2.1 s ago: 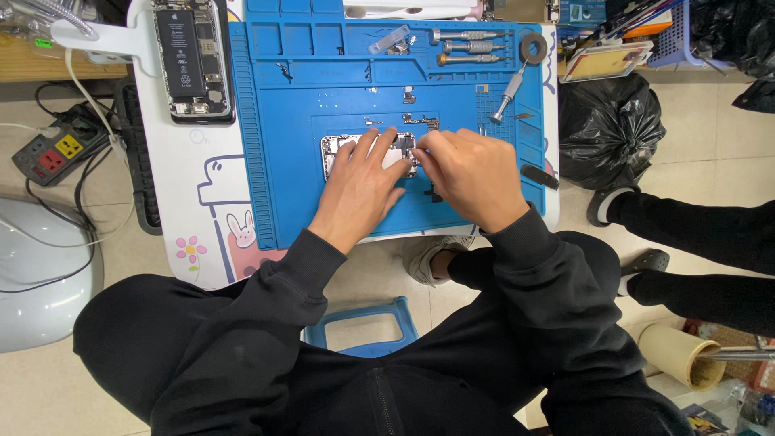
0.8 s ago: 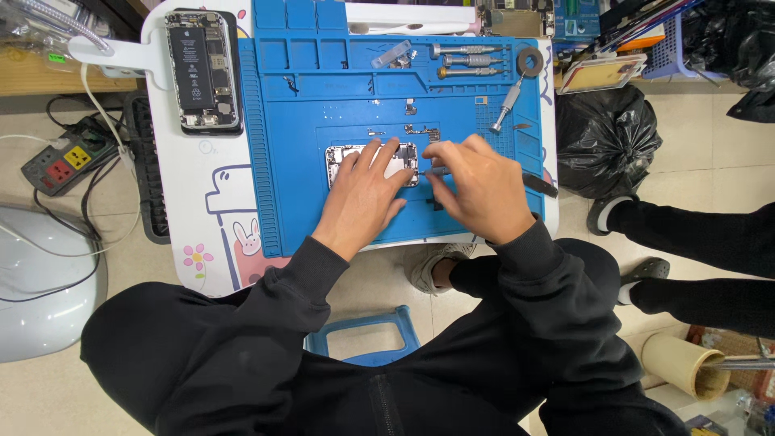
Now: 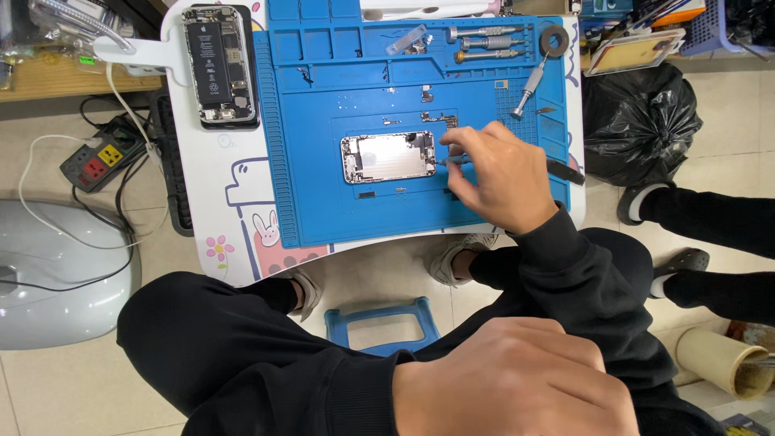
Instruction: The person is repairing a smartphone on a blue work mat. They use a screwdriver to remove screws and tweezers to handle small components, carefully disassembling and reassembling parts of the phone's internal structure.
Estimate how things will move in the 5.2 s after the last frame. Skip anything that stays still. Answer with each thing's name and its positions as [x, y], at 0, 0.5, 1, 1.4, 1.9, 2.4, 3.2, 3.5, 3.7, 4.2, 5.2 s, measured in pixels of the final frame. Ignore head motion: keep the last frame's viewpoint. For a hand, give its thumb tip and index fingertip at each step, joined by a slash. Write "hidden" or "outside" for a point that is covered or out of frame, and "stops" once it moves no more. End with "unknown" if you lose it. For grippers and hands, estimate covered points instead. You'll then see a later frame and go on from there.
teal precision screwdriver: [460, 159] [456, 159] [459, 155] [460, 157] [470, 154] [456, 212] [444, 203] [430, 198] [431, 199] [431, 208] [428, 215]
metal tweezers: hidden hidden hidden hidden hidden [507, 155] [507, 155] [507, 155] [507, 155] [522, 154] [550, 165]
left hand: [623, 414]/outside outside outside [543, 324]/[551, 311] [379, 168]/[392, 167] [361, 194]/[368, 191] [417, 189]/[421, 174] [412, 180]/[416, 166] [416, 181]/[420, 170] [419, 186]/[424, 175] [415, 188]/[423, 178]
right hand: [454, 160]/[445, 142] [443, 163]/[443, 140] [443, 155]/[444, 131] [446, 156]/[445, 133] [453, 155]/[452, 136] [456, 199]/[456, 207] [445, 196]/[442, 197] [507, 154]/[497, 154] [499, 159]/[516, 154] [520, 161]/[509, 157] [516, 161]/[522, 170]

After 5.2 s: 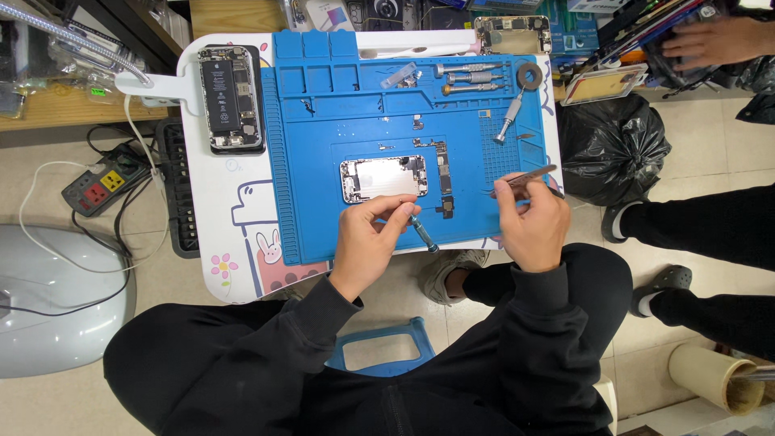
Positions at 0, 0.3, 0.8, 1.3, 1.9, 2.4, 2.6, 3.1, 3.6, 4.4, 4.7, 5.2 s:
teal precision screwdriver: [421, 230] [425, 240] [425, 246] [426, 247] [380, 225] [348, 233] [347, 236] hidden hidden hidden hidden [296, 222]
metal tweezers: [523, 179] [489, 217] [474, 218] [464, 219] [454, 220] [370, 244] [362, 245] [356, 245] [359, 243] [461, 192] [451, 192] [448, 190]
left hand: [409, 206]/[416, 197] [418, 214]/[425, 207] [422, 220]/[431, 210] [422, 220]/[430, 211] [382, 183]/[390, 176] [360, 169]/[368, 161] [360, 171]/[370, 163] [362, 171]/[373, 162] [364, 172]/[374, 163] [375, 182]/[379, 180] [364, 189]/[363, 188] [359, 188]/[356, 190]
right hand: [499, 181]/[505, 188] [457, 214]/[460, 209] [441, 213]/[440, 209] [438, 212]/[437, 210] [446, 207]/[444, 206] [379, 231]/[374, 226] [376, 232]/[371, 226] [370, 232]/[365, 228] [369, 232]/[367, 226] [466, 178]/[462, 167] [448, 188]/[451, 175] [440, 191]/[441, 181]

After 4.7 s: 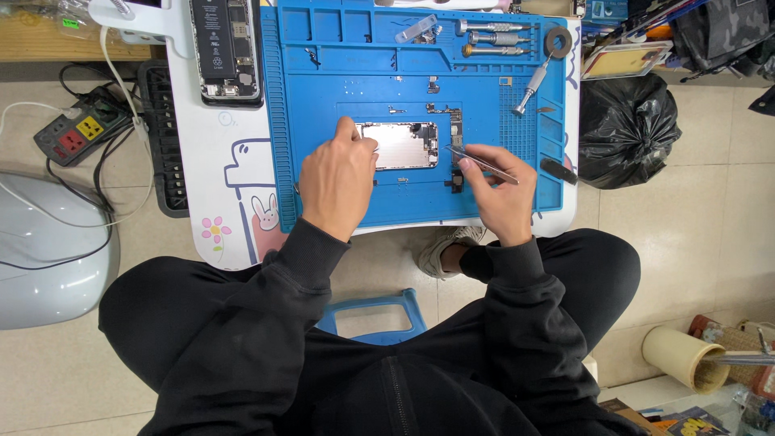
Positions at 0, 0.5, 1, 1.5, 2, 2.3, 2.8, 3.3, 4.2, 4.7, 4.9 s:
metal tweezers: [484, 165] [482, 164] [482, 162] [482, 162] [483, 161] [485, 161] [431, 193] [412, 200] stops
left hand: [372, 155]/[372, 153] [366, 153]/[362, 154] stops
right hand: [463, 160]/[468, 145] [453, 162]/[456, 151] [453, 162]/[455, 151] [452, 162]/[454, 151] [455, 161]/[457, 150] [455, 161]/[458, 151] [404, 196]/[404, 187] [387, 202]/[382, 192] [385, 203]/[380, 193] stops

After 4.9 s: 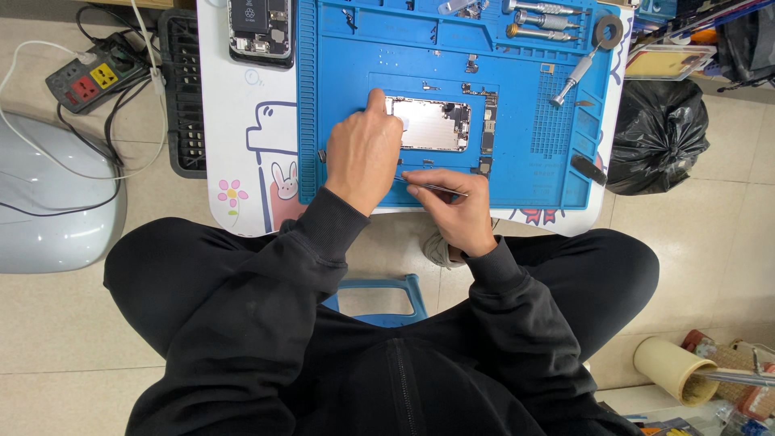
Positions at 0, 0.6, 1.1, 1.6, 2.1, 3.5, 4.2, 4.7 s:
metal tweezers: [436, 187] [431, 186] [431, 188] [432, 188] [432, 188] [432, 186] [524, 153] [550, 154]
left hand: [389, 138]/[388, 137] [378, 163]/[389, 135] [375, 147]/[388, 136] [377, 140]/[386, 140] [378, 140]/[386, 139] [377, 142]/[386, 140] [391, 160]/[389, 139] [413, 130]/[401, 132]
right hand: [408, 184]/[403, 176] [408, 185]/[404, 177] [409, 185]/[403, 178] [410, 185]/[404, 178] [410, 185]/[405, 178] [409, 183]/[404, 175] [497, 145]/[499, 138] [547, 154]/[552, 138]

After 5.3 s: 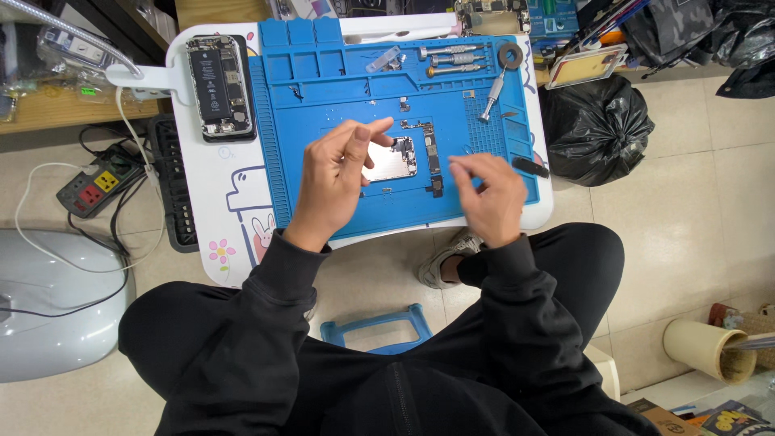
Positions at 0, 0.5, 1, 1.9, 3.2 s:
teal precision screwdriver: [338, 205] [388, 206] [408, 212] hidden [522, 96]
left hand: [364, 128]/[395, 125] [372, 157]/[416, 146] [395, 189]/[428, 171] [403, 182]/[409, 177] [386, 182]/[392, 141]
right hand: [456, 163]/[448, 159] [395, 226]/[391, 229] [422, 210]/[424, 241] [529, 97]/[530, 99] [478, 161]/[488, 168]

